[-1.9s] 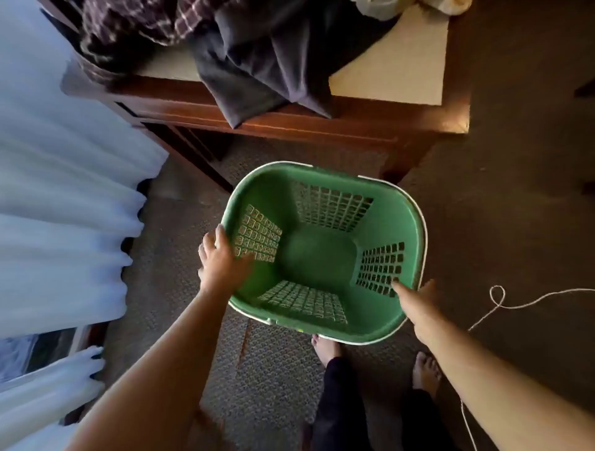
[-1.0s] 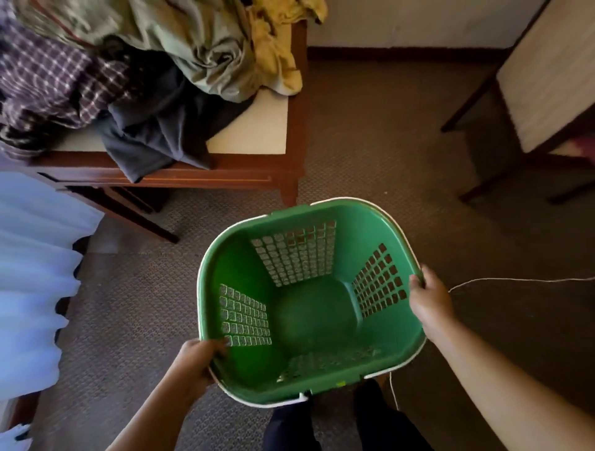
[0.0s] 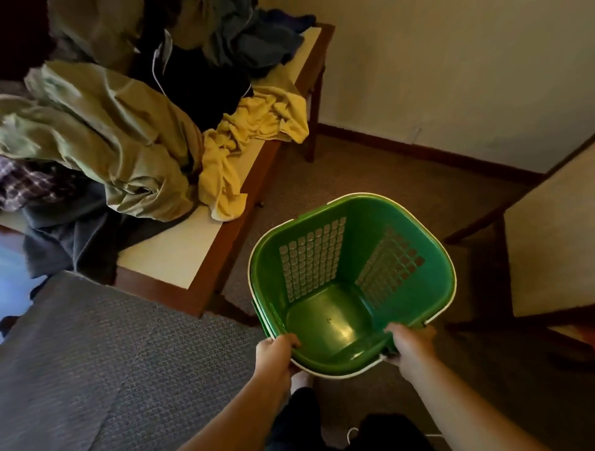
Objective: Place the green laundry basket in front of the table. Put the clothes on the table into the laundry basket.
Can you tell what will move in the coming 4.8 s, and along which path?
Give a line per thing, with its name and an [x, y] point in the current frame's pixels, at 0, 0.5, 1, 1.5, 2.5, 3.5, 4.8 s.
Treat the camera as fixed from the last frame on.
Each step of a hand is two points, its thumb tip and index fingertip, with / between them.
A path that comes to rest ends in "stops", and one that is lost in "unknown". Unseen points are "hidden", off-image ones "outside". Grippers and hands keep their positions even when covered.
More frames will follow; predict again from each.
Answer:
green laundry basket: [349, 284] [326, 251] [302, 265] [307, 255] stops
yellow garment: [246, 135] [246, 135] [246, 135] [246, 135] [246, 135] [246, 103] [277, 187]
navy garment with white piping: [195, 84] [195, 84] [195, 84] [195, 84] [195, 84] [195, 84] [293, 104]
left hand: [300, 352]/[298, 343] [324, 315]/[321, 308] [308, 333]/[304, 333] [320, 286]/[285, 285] [260, 141]/[224, 123] [237, 67]/[229, 70] [269, 163]/[262, 162]
right hand: [386, 334]/[407, 327] [367, 259]/[376, 251] [341, 271]/[350, 264] [343, 254]/[346, 235] [267, 123]/[250, 112] [215, 82]/[170, 56] [290, 108]/[289, 95]

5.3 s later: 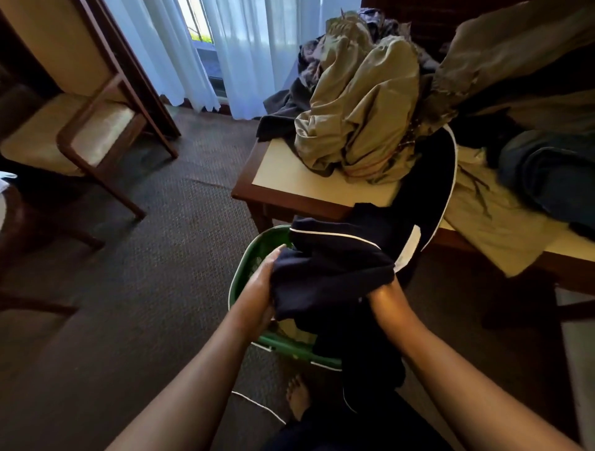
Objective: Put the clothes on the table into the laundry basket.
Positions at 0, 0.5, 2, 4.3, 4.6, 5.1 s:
navy garment with white piping: [349, 274] [328, 266] [320, 322] stops
khaki shorts with red piping: [363, 102] [363, 102] [363, 102] [339, 178] [328, 175] [340, 173]
brown checked shirt: outside outside outside outside outside [383, 97]
left hand: [281, 252]/[296, 252] [276, 259]/[284, 249] [376, 180]/[368, 166] [331, 173]/[344, 175] [314, 149]/[310, 164] [333, 126]/[313, 144]
right hand: [359, 287]/[357, 272] [336, 270]/[331, 259] [395, 104]/[406, 103] [381, 129]/[368, 107] [382, 113]/[374, 103] [374, 106]/[383, 55]

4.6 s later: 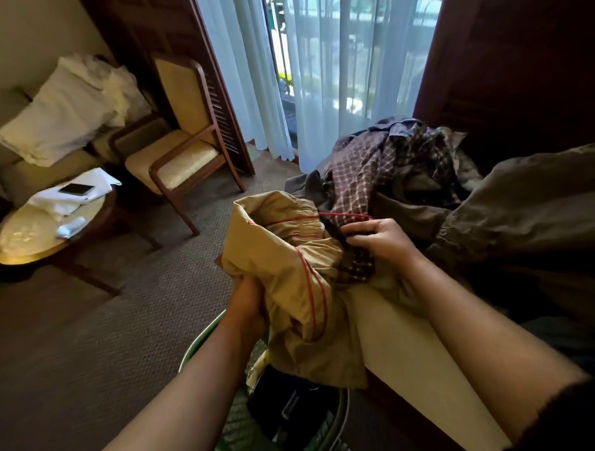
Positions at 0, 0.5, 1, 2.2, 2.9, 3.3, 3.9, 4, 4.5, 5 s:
khaki shorts with red piping: [293, 279] [292, 287] [291, 299] [213, 346] [186, 438] [186, 438] hidden hidden hidden hidden
brown checked shirt: [355, 191] [360, 223] [363, 266] [249, 366] [223, 388] [255, 371] [303, 348] [310, 350] [219, 422] [283, 375]
blue and purple plaid shirt: [409, 144] [409, 144] [409, 144] [409, 144] [409, 144] [409, 144] [340, 326] [330, 332] [233, 400] outside
left hand: [258, 261]/[266, 267] [270, 249]/[268, 252] [272, 257]/[268, 258] [187, 344]/[199, 338] [201, 374]/[209, 357] [229, 374]/[234, 352] [324, 344]/[321, 275] [318, 325]/[325, 282] [215, 386]/[225, 384] [216, 405]/[240, 410]
right hand: [347, 243]/[341, 231] [346, 231]/[372, 182] [334, 252]/[342, 255] [271, 382]/[247, 351] [218, 434]/[204, 428] [270, 360]/[284, 338] [372, 335]/[361, 330] [359, 335]/[354, 337] [299, 406]/[274, 374] outside

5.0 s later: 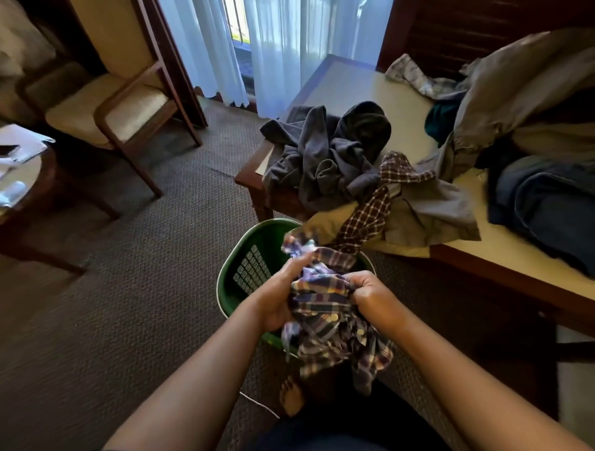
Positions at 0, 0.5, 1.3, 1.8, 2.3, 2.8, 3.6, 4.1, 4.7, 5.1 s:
brown checked shirt: [367, 214] [367, 214] [347, 244] [333, 270] [307, 309] [307, 309] [307, 309] [307, 309] [307, 309] hidden
blue and purple plaid shirt: [330, 312] [309, 281] [278, 265] [278, 265] [278, 265] hidden hidden hidden hidden hidden
dark gray fleece garment: [325, 153] [325, 153] [325, 153] [325, 153] [325, 153] [326, 151] [321, 197] [295, 226] [293, 272] [291, 282]
mustard tan cloth: [327, 225] [327, 225] [327, 225] [327, 225] [327, 225] [327, 225] [327, 225] [367, 250] [371, 314] [345, 304]
left hand: [313, 258]/[323, 269] [302, 261]/[300, 256] [329, 267]/[317, 232] [308, 275]/[304, 268] [332, 236]/[321, 216] [328, 194]/[310, 174] [325, 196]/[312, 159] [283, 236]/[265, 206] [291, 283]/[269, 270] [295, 299]/[284, 273]
right hand: [340, 301]/[318, 295] [343, 274]/[330, 262] [346, 242]/[344, 239] [347, 249]/[345, 240] [360, 213]/[360, 207] [342, 170]/[338, 150] [367, 203]/[366, 193] [379, 239]/[375, 234] [343, 284]/[346, 270] [341, 303]/[347, 287]

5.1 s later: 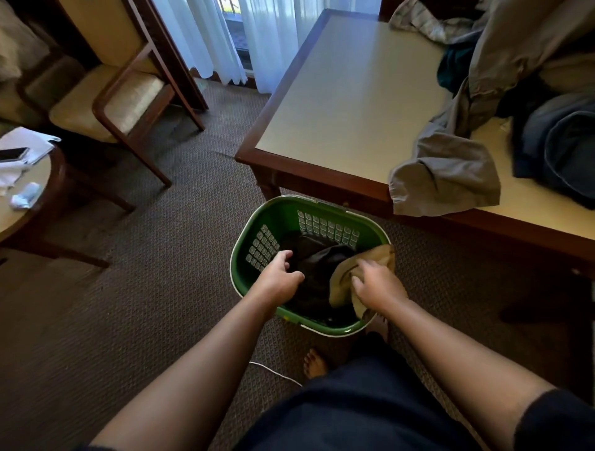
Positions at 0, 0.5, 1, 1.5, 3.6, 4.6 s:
mustard tan cloth: [358, 276] [352, 266] [357, 264] hidden hidden hidden
gray-brown trousers: [483, 93] [483, 93] [483, 93] [527, 53] [542, 14] [490, 34]
cream plaid garment: [432, 23] [432, 23] [432, 23] [432, 23] outside outside
left hand: [305, 274]/[293, 249] [330, 275]/[332, 254] [365, 214]/[367, 190] [472, 165]/[426, 131] outside outside
right hand: [354, 275]/[359, 258] [363, 282]/[371, 268] [382, 228]/[385, 212] [490, 122]/[487, 108] outside outside

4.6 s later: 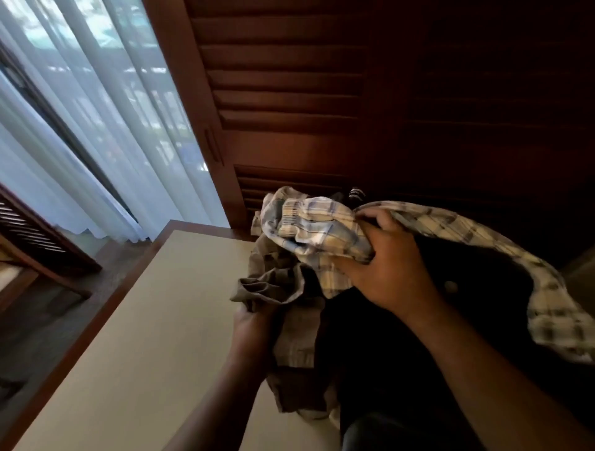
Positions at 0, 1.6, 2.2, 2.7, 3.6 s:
gray-brown trousers: [284, 321] outside outside stops
cream plaid garment: [339, 232] outside outside outside outside
left hand: [284, 291]/[282, 285] outside outside outside outside
right hand: [326, 257]/[337, 228] outside outside outside outside

